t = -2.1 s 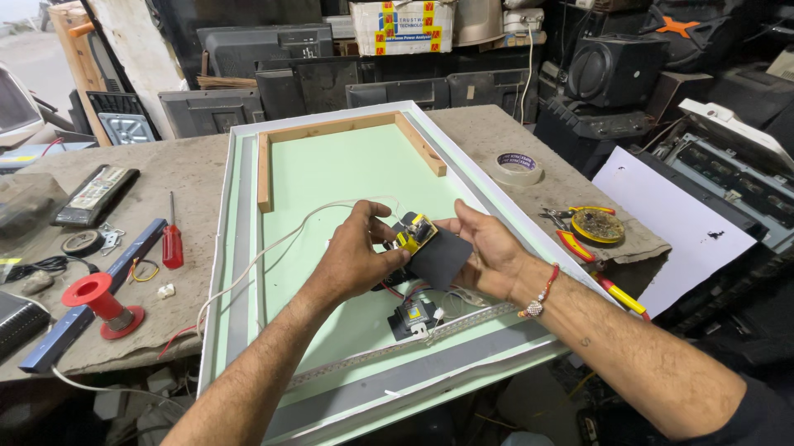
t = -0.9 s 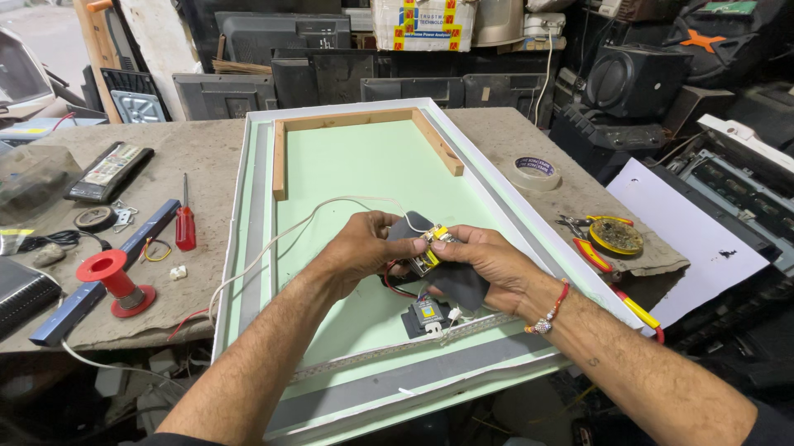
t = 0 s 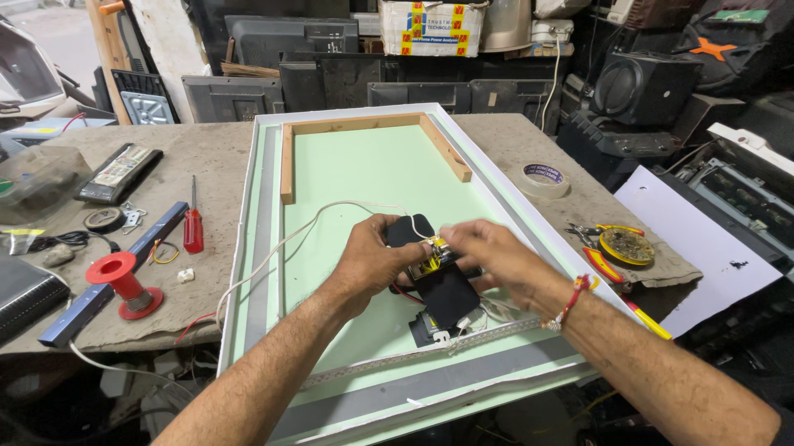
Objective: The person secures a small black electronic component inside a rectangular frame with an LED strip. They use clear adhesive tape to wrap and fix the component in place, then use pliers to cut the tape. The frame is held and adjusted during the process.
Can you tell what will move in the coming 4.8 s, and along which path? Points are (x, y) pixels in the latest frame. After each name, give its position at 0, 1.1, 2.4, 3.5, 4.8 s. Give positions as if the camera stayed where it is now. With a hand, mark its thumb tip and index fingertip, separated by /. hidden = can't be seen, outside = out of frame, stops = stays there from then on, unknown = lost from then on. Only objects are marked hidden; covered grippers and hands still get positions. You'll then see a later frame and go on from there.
small circuit board with black wrap: (431, 261) (427, 252) (424, 239) (415, 242) (414, 238)
left hand: (427, 250)/(410, 233) (414, 240)/(404, 225) (412, 231)/(396, 223) (385, 208)/(400, 227) (397, 204)/(406, 221)
right hand: (447, 240)/(445, 236) (450, 218)/(445, 222) (408, 263)/(441, 231) (410, 271)/(429, 226) (413, 260)/(426, 212)

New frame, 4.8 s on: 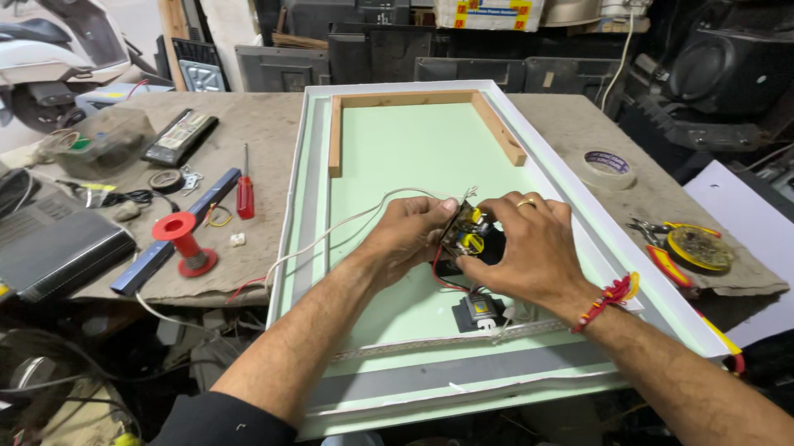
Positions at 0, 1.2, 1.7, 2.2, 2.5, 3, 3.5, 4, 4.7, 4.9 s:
left hand: (451, 201)/(458, 219) (467, 212)/(477, 224) (468, 207)/(477, 218) (466, 213)/(455, 196) (470, 217)/(449, 187) (463, 210)/(438, 184) (465, 213)/(445, 184) (460, 211)/(445, 190) stops
right hand: (465, 262)/(482, 211) (476, 256)/(480, 207) (471, 255)/(474, 206) (472, 250)/(471, 196) (472, 253)/(470, 202) (501, 234)/(505, 222) (471, 233)/(474, 240) (473, 222)/(481, 224) (463, 233)/(471, 220) (463, 232)/(467, 218)

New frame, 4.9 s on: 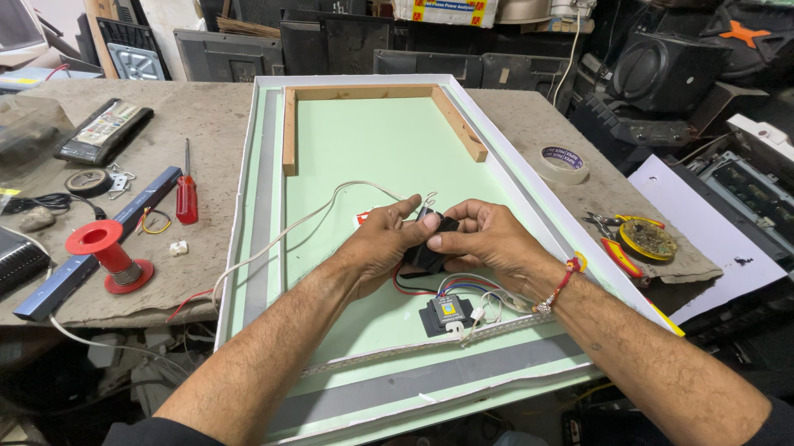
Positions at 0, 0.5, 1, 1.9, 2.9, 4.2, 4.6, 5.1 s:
small circuit board with black wrap: (429, 242) (436, 243) (443, 242) (449, 253) (453, 253) (455, 234) (455, 253) (439, 245)
roll of clear adhesive tape: (562, 165) (562, 165) (562, 165) (562, 165) (562, 165) (578, 149) (604, 227) (570, 259)
left hand: (435, 219)/(414, 201) (452, 232)/(432, 209) (453, 257)/(449, 223) (446, 240)/(440, 229) (455, 236)/(456, 234) (448, 224)/(451, 227) (446, 244)/(449, 244) (432, 241)/(436, 240)
right hand: (437, 242)/(440, 226) (438, 234)/(437, 229) (445, 238)/(442, 231) (457, 227)/(457, 228) (460, 223)/(462, 233) (626, 180)/(606, 167) (654, 275)/(605, 249) (597, 338)/(568, 308)

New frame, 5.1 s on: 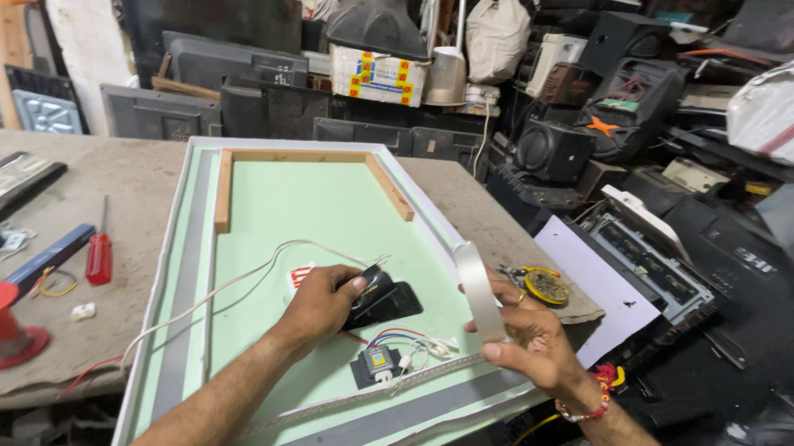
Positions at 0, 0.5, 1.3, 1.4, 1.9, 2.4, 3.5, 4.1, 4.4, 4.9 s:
small circuit board with black wrap: (370, 286) (371, 280) (393, 286) (390, 287) (381, 293) (381, 295) (380, 294) (383, 299) (381, 299) (395, 302)
roll of clear adhesive tape: (479, 295) (460, 297) (450, 264) (435, 267) (410, 261) (410, 257) (408, 240) (411, 254) (395, 246) (404, 236)
left hand: (363, 281)/(367, 282) (364, 278)/(365, 272) (390, 281)/(386, 276) (390, 282)/(387, 277) (381, 279)/(380, 281) (380, 280)/(377, 280) (379, 279)/(375, 277) (378, 282)/(375, 282) (373, 283)/(368, 287) (383, 295)/(381, 290)
right hand: (493, 351)/(473, 331) (494, 323)/(473, 319) (464, 293)/(462, 252) (446, 300)/(444, 259) (421, 302)/(413, 272) (428, 307)/(413, 277) (392, 295)/(393, 250) (401, 287)/(399, 264) (385, 314)/(426, 232) (394, 280)/(423, 203)

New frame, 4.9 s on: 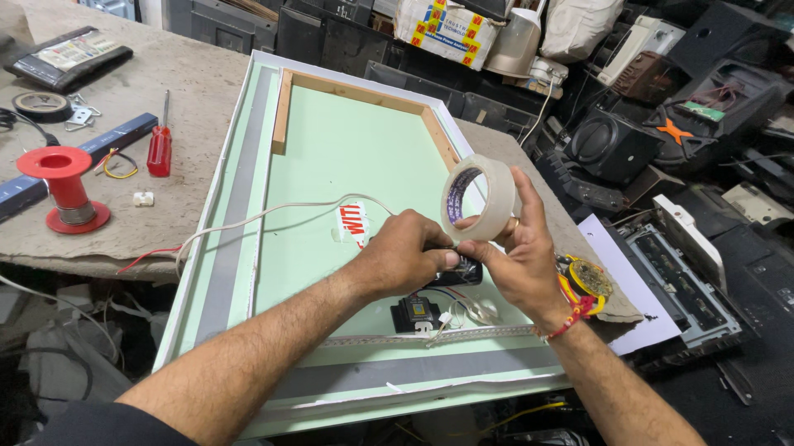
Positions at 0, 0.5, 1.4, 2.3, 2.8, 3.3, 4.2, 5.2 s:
small circuit board with black wrap: (459, 266) (456, 262) (467, 266) (483, 237) (456, 234) (431, 216) (450, 219) (441, 253)
roll of clear adhesive tape: (479, 199) (474, 198) (472, 222) (453, 195) (458, 254) (453, 232) (494, 255) (464, 199)
left hand: (448, 256)/(445, 251) (449, 257)/(448, 258) (465, 261)/(458, 237) (473, 239)/(477, 214) (449, 222)/(449, 216) (424, 200)/(428, 200) (448, 222)/(432, 196) (441, 236)/(421, 214)
right hand: (464, 244)/(513, 168) (463, 244)/(508, 169) (473, 239)/(469, 196) (470, 257)/(476, 240) (461, 191)/(450, 213) (451, 248)/(453, 261) (496, 305)/(473, 266) (459, 252)/(457, 228)

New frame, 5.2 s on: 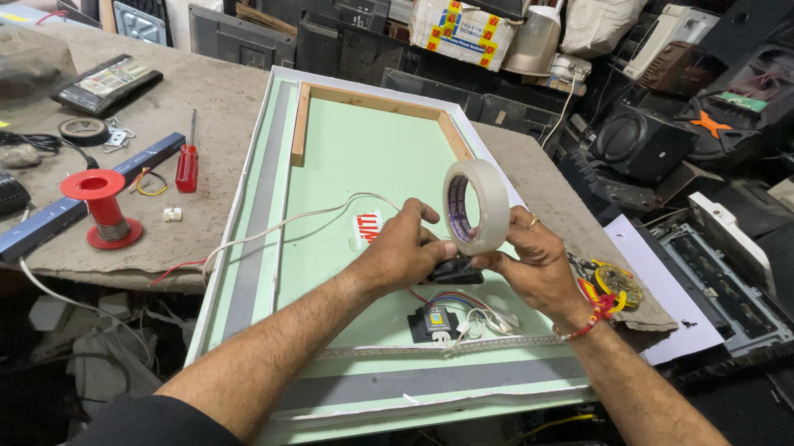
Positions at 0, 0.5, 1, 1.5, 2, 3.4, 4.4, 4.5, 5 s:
small circuit board with black wrap: (453, 265) (462, 276) (461, 269) (461, 265) (464, 271) (453, 231) (444, 222) (444, 221) (447, 239)
roll of clear adhesive tape: (476, 207) (464, 206) (477, 209) (477, 204) (473, 209) (437, 203) (461, 254) (460, 252) (466, 262)
left hand: (453, 247)/(433, 223) (453, 264)/(440, 185) (458, 284)/(449, 261) (459, 271)/(453, 244) (456, 270)/(449, 253) (445, 236)/(442, 207) (430, 221)/(428, 198) (429, 218)/(429, 201) (442, 244)/(438, 218)
right hand: (472, 264)/(469, 238) (465, 258)/(455, 236) (465, 266)/(464, 245) (466, 254)/(465, 230) (464, 257)/(462, 231) (467, 277)/(469, 268) (445, 264)/(449, 260) (450, 267)/(454, 266) (459, 284)/(463, 273)

